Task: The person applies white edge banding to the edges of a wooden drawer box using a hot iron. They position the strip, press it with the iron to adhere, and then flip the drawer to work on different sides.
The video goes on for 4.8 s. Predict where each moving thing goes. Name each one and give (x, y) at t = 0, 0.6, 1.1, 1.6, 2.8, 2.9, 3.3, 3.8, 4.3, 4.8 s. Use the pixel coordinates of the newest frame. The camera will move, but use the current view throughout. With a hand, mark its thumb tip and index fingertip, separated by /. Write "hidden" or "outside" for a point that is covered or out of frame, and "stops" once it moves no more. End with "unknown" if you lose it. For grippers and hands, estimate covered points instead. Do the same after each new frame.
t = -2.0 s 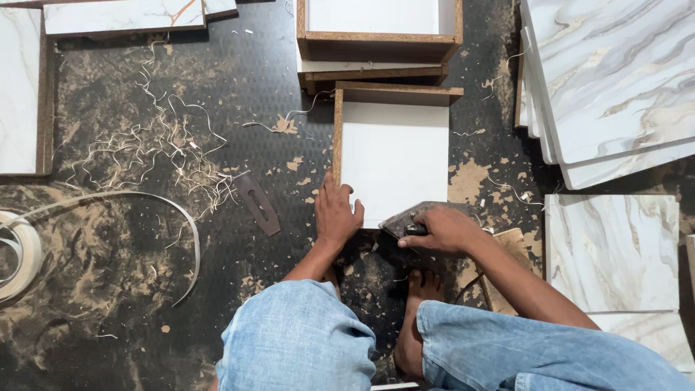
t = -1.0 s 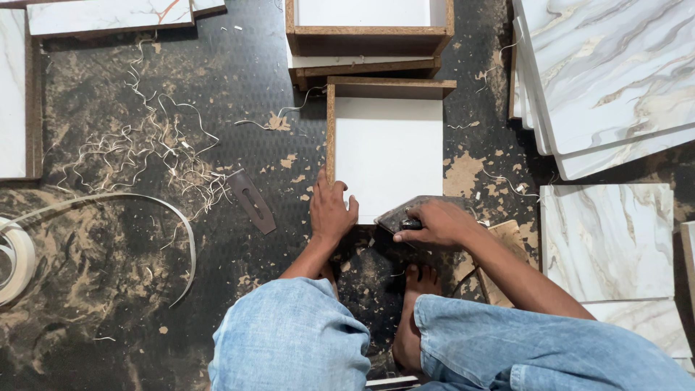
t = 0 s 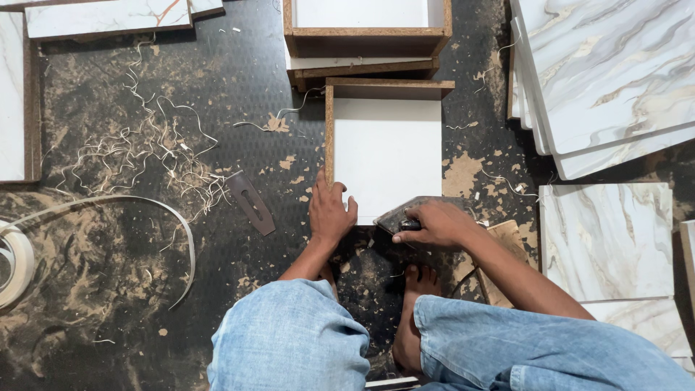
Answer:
old metal clothes iron: (420, 218) (421, 219) (420, 219) (420, 219) (427, 221) (431, 220) (446, 220) stops
right hand: (395, 242)/(428, 235) (394, 242)/(421, 230) (395, 243)/(425, 233) (395, 243)/(425, 232) (403, 241)/(428, 228) (410, 241)/(433, 227) (434, 239)/(451, 229) stops

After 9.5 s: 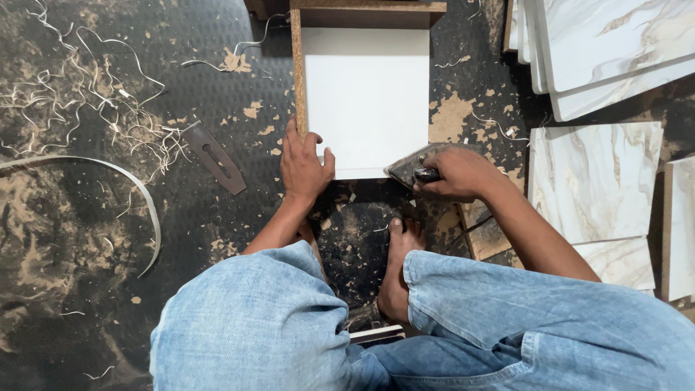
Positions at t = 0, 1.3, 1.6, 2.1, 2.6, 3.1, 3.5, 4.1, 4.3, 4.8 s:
old metal clothes iron: (432, 169) (412, 176) (376, 171) (346, 169) (344, 168) (344, 169) stops
left hand: (325, 150)/(315, 142) (299, 139)/(288, 120) (269, 163)/(282, 149) (270, 167)/(281, 153) (270, 171)/(279, 156) (273, 170)/(282, 154) stops
right hand: (418, 190)/(439, 182) (391, 197)/(417, 181) (349, 198)/(378, 187) (318, 199)/(341, 184) (309, 202)/(330, 181) (326, 196)/(340, 182) (330, 198)/(346, 184) (330, 196)/(347, 183) (329, 196)/(346, 182) (338, 193)/(351, 182)

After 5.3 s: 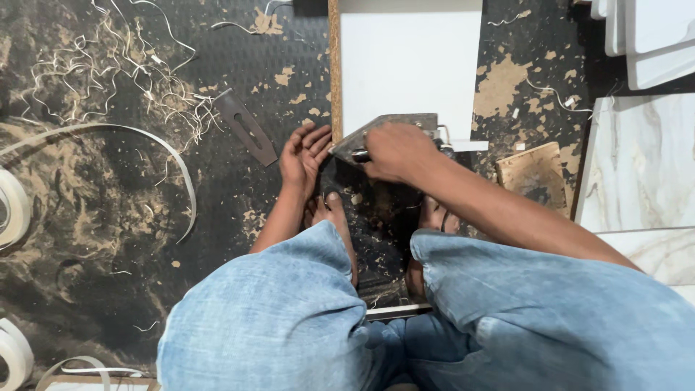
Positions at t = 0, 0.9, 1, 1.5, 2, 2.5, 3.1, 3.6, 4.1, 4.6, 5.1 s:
old metal clothes iron: (388, 141) (470, 150) (471, 150) (470, 149) (476, 148) (542, 196) (559, 199) stops
left hand: (297, 129)/(314, 116) (355, 117)/(344, 90) (354, 116)/(343, 91) (355, 115)/(343, 94) (353, 117)/(341, 100) (353, 119)/(342, 104) (385, 121)/(377, 117) (380, 123)/(370, 122) (382, 124)/(373, 123) (385, 126)/(376, 125) (318, 116)/(304, 92)
right hand: (378, 166)/(389, 157) (462, 170)/(473, 160) (463, 171)/(470, 160) (463, 169)/(472, 162) (471, 168)/(473, 158) (539, 190)/(548, 189) (390, 122)/(398, 133) (440, 118)/(443, 130) (445, 117)/(449, 130) (413, 122)/(417, 133) (437, 125)/(445, 128)

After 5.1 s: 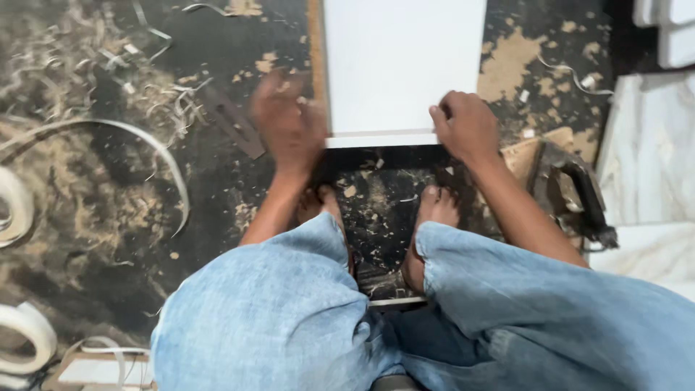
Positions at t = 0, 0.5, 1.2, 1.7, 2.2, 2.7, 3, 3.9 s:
wooden drawer box with white base: (396, 59) (396, 59) (399, 50) (397, 51) (478, 52) (491, 63) (488, 63) (499, 46)
flat slotted metal plane blade: (232, 122) (230, 106) (483, 155) (478, 188) (417, 163) (389, 190) (373, 206) (385, 199)
left hand: (306, 104)/(289, 79) (254, 131)/(221, 125) outside outside (413, 91)/(428, 72) (484, 122)/(569, 13) (482, 125)/(568, 17) (496, 128)/(590, 10)
right hand: (437, 109)/(446, 113) (437, 143)/(440, 131) (496, 136)/(496, 127) (496, 167)/(487, 159) (429, 137)/(424, 137) (391, 139)/(382, 137) (371, 132)/(363, 131) (371, 132)/(364, 132)

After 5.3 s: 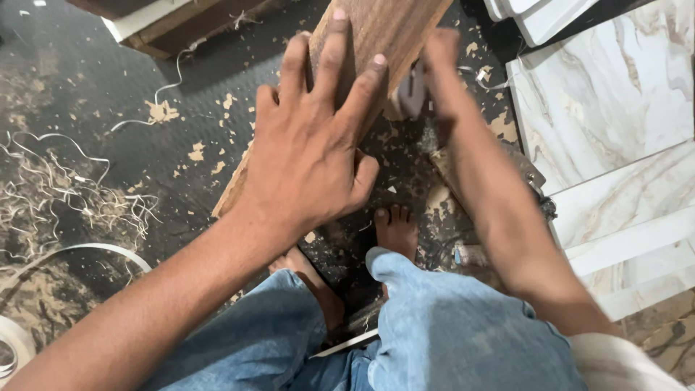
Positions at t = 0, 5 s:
flat slotted metal plane blade: (413, 89) (342, 136)
right hand: (399, 27)/(392, 30) (349, 151)/(352, 114)

